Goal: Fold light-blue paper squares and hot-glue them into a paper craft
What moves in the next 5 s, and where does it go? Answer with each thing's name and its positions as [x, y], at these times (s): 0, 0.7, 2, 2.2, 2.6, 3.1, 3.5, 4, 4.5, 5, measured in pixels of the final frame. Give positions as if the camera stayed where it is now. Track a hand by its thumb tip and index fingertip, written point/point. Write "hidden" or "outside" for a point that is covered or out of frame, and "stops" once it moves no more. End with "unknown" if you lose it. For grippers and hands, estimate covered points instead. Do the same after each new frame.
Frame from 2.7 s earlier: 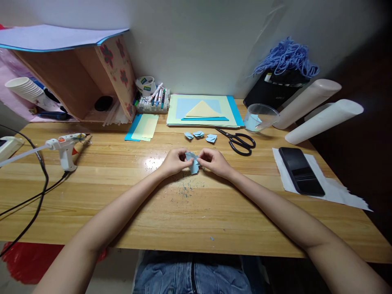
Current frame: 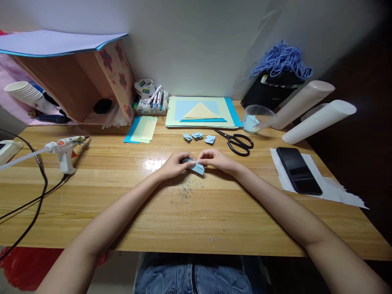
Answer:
light-blue folded paper: [197, 167] [195, 165] [193, 164] [193, 165] [193, 166] [193, 166] [194, 167] [193, 167] [193, 166] [195, 158]
left hand: [196, 163]/[195, 165] [195, 160]/[194, 163] [196, 164]/[193, 165] [197, 164]/[193, 166] [197, 165]/[194, 167] [197, 165]/[192, 169] [196, 164]/[191, 167] [197, 164]/[191, 166] [196, 163]/[191, 165] [192, 154]/[188, 157]
right hand: [198, 163]/[199, 165] [198, 162]/[199, 162] [196, 163]/[199, 163] [196, 164]/[198, 163] [197, 163]/[199, 165] [196, 165]/[199, 164] [197, 162]/[198, 162] [197, 165]/[199, 165] [197, 165]/[199, 166] [198, 156]/[203, 158]

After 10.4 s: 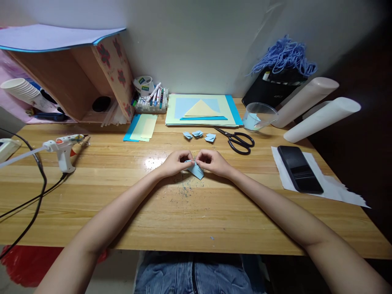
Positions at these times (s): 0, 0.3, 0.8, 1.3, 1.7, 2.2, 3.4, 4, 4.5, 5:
light-blue folded paper: [195, 169] [194, 168] [197, 166] [197, 159] [196, 162] [194, 164] [191, 160] [191, 158] stops
left hand: [194, 163]/[192, 165] [194, 164]/[192, 165] [193, 159]/[190, 161] [193, 159]/[194, 162] [195, 158]/[191, 167] [193, 156]/[191, 164] [193, 153]/[190, 161] [193, 153]/[191, 161] stops
right hand: [196, 163]/[198, 164] [195, 164]/[198, 164] [196, 159]/[198, 160] [198, 152]/[202, 153] [197, 156]/[195, 153] [199, 159]/[191, 155] [204, 156]/[194, 156] [200, 154]/[196, 153] [196, 159]/[197, 162] [195, 158]/[199, 161]

